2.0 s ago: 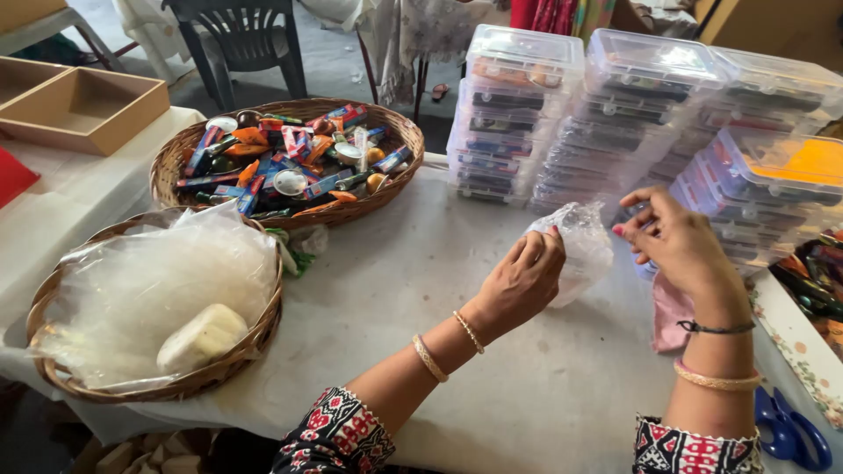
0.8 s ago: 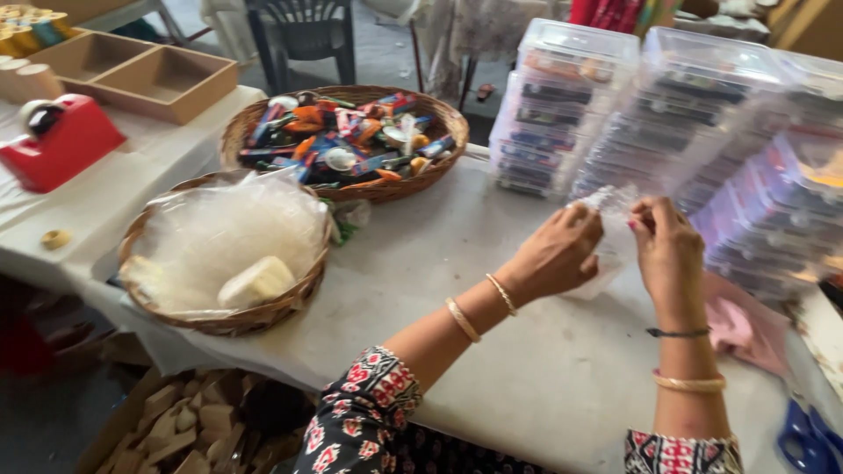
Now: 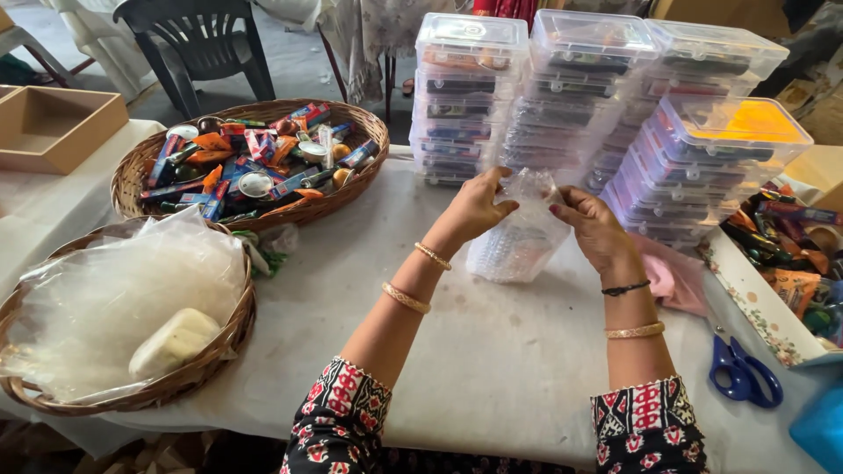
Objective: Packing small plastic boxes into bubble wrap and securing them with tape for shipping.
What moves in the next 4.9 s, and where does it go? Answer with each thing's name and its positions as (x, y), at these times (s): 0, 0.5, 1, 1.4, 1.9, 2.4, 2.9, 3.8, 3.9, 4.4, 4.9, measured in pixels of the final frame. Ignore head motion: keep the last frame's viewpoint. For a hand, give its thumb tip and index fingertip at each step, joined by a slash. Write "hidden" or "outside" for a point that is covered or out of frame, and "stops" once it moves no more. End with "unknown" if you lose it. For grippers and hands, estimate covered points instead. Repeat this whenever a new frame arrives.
bubble-wrapped plastic box: (520, 230) (524, 243) (524, 245) (526, 244) (526, 245) (525, 244) (528, 240) (532, 241) (532, 242) (538, 241) (539, 239)
left hand: (518, 207)/(509, 171) (517, 203)/(516, 200) (512, 210)/(516, 207) (522, 240)/(520, 217) (520, 236)/(527, 217) (511, 230)/(528, 213) (515, 227)/(527, 215) (514, 236)/(530, 217) (513, 234)/(531, 213) (518, 239)/(536, 215) (517, 236)/(541, 202)
right hand: (552, 208)/(544, 197) (551, 208)/(552, 202) (550, 235)/(547, 214) (548, 231)/(549, 211) (550, 232)/(550, 215) (549, 226)/(552, 212) (549, 226)/(548, 210) (571, 226)/(555, 208) (571, 225)/(556, 208) (573, 231)/(552, 208) (574, 223)/(553, 201)

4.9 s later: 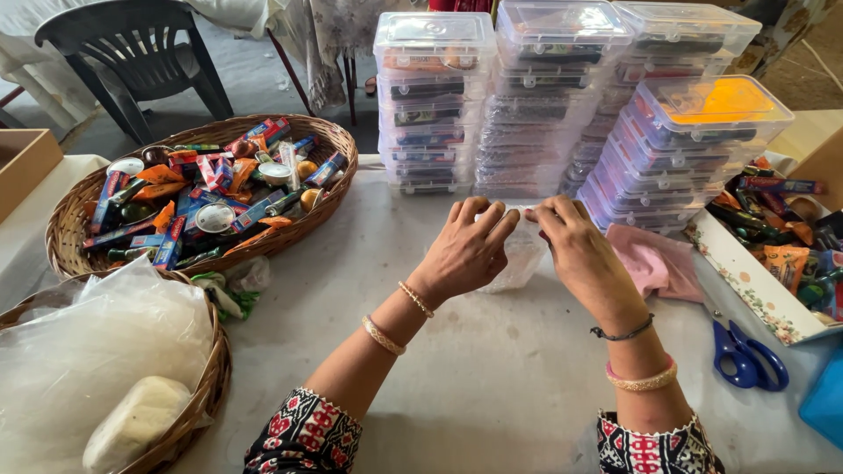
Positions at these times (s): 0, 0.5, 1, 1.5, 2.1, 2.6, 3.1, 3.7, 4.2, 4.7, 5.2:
left hand: (496, 249)/(516, 212) (498, 248)/(517, 217) (496, 247)/(519, 205) (499, 246)/(528, 217) (499, 246)/(527, 217) (499, 248)/(524, 218) (501, 251)/(531, 223) (499, 255)/(528, 226) (504, 258)/(533, 228) stops
right hand: (553, 231)/(529, 210) (541, 235)/(535, 212) (541, 234)/(535, 213) (538, 233)/(534, 211) (538, 234)/(535, 211) (555, 220)/(541, 208) (541, 218)/(534, 202) (551, 212)/(535, 204) (552, 224)/(538, 205) (542, 225)/(545, 209) (542, 223)/(541, 213)

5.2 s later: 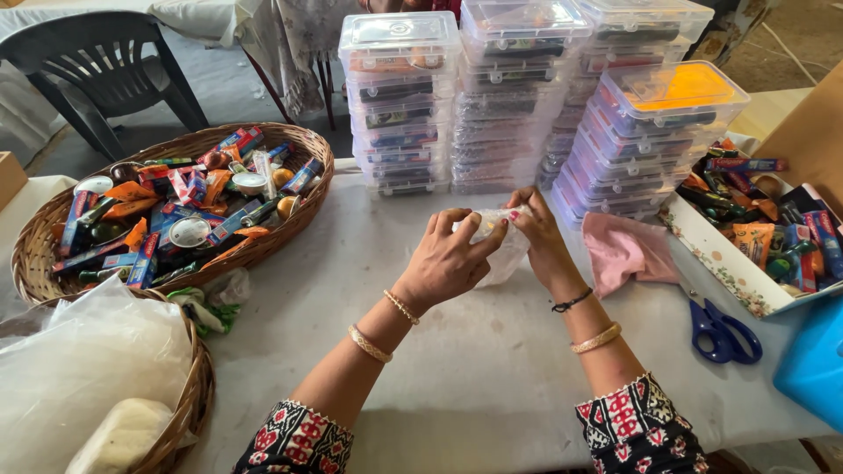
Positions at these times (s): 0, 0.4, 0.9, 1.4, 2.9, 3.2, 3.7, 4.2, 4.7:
bubble-wrapped plastic box: (502, 246) (501, 244) (484, 241) (475, 245) (479, 244) stops
left hand: (482, 255)/(507, 226) (482, 253)/(508, 223) (472, 237)/(480, 204) (469, 234)/(476, 206) (470, 232)/(481, 214) (467, 232)/(482, 214) (471, 230)/(481, 219) (474, 234)/(492, 206) (470, 238)/(493, 211)
right hand: (514, 216)/(513, 206) (517, 212)/(521, 200) (494, 225)/(487, 205) (493, 227)/(487, 210) (495, 225)/(488, 210) (495, 225)/(487, 209) (496, 224)/(486, 210) stops

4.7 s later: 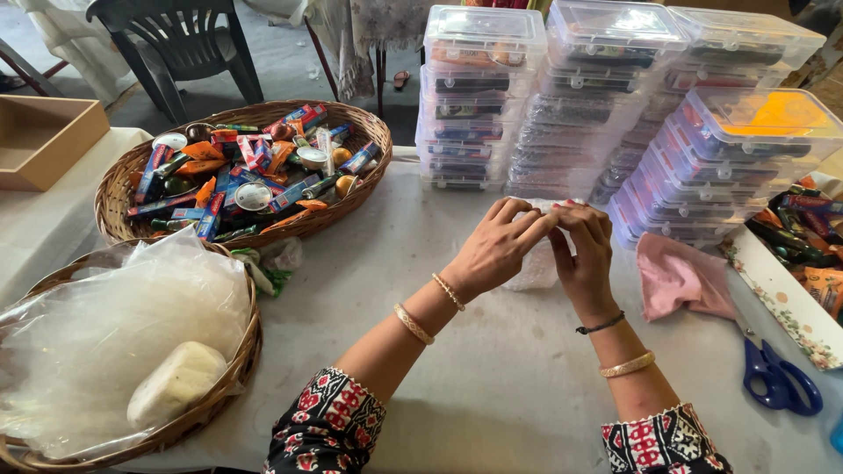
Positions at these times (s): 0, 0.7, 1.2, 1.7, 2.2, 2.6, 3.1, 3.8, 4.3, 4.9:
left hand: (525, 237)/(555, 213) (532, 239)/(552, 210) (537, 241)/(549, 221) (537, 239)/(546, 223) (537, 239)/(548, 219) (544, 245)/(549, 222) (536, 240)/(545, 231) stops
right hand: (549, 226)/(552, 216) (557, 229)/(564, 208) (556, 226)/(554, 214) (566, 230)/(554, 213) (565, 221)/(558, 211) (566, 232)/(555, 211) (558, 238)/(552, 215) (561, 234)/(555, 212) (571, 236)/(557, 212) (564, 239)/(563, 206)

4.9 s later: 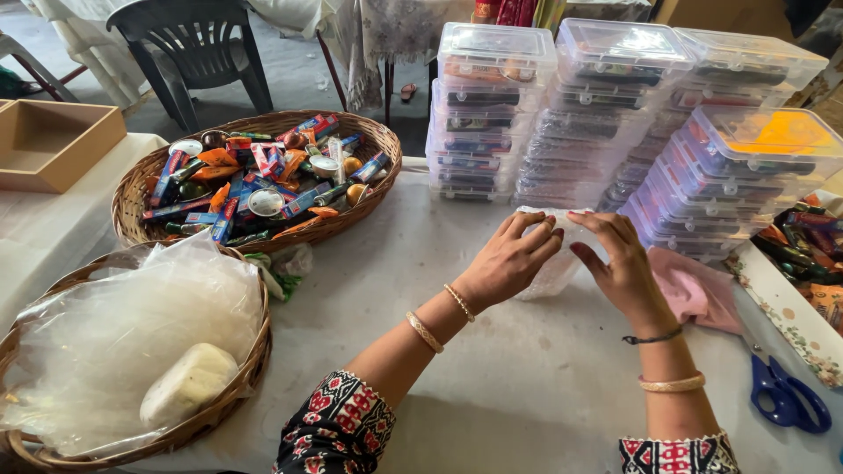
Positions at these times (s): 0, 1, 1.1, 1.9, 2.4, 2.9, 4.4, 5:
right hand: (571, 247)/(570, 215) (559, 245)/(568, 213) (558, 244)/(568, 213) (556, 248)/(572, 223) (566, 267)/(583, 224) outside outside outside

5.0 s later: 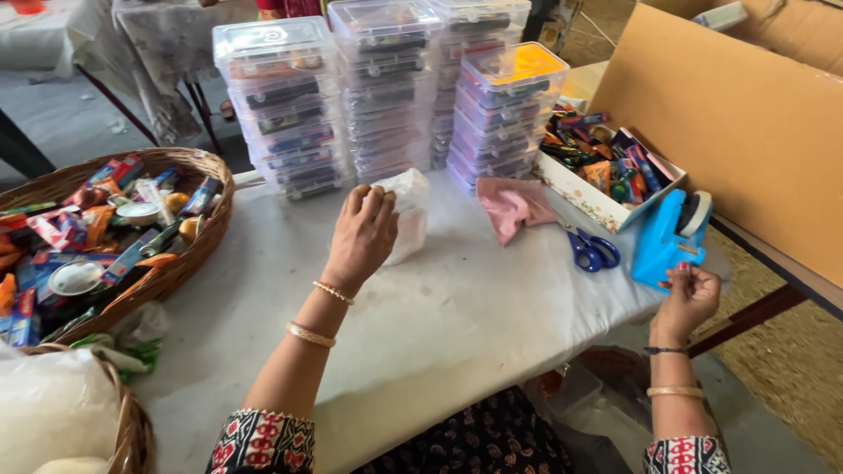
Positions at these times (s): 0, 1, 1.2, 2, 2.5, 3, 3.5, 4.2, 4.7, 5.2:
strip of clear tape: (685, 263) (401, 185) (402, 187) (399, 188) hidden hidden hidden hidden hidden hidden
left hand: (395, 214)/(393, 192) (396, 217)/(395, 196) (395, 218)/(396, 198) (396, 216)/(396, 192) (396, 215)/(396, 191) (397, 216)/(398, 191) (399, 224)/(363, 181) (399, 258)/(400, 209) (402, 266)/(412, 215) (401, 269)/(416, 219)
right hand: (682, 262)/(687, 268) (405, 185)/(410, 187) (407, 187)/(414, 192) (408, 197)/(409, 184) (410, 200)/(406, 185) (412, 205)/(409, 189) (500, 149)/(498, 129) (662, 161)/(658, 146) (670, 144)/(660, 139) (665, 165)/(668, 152)

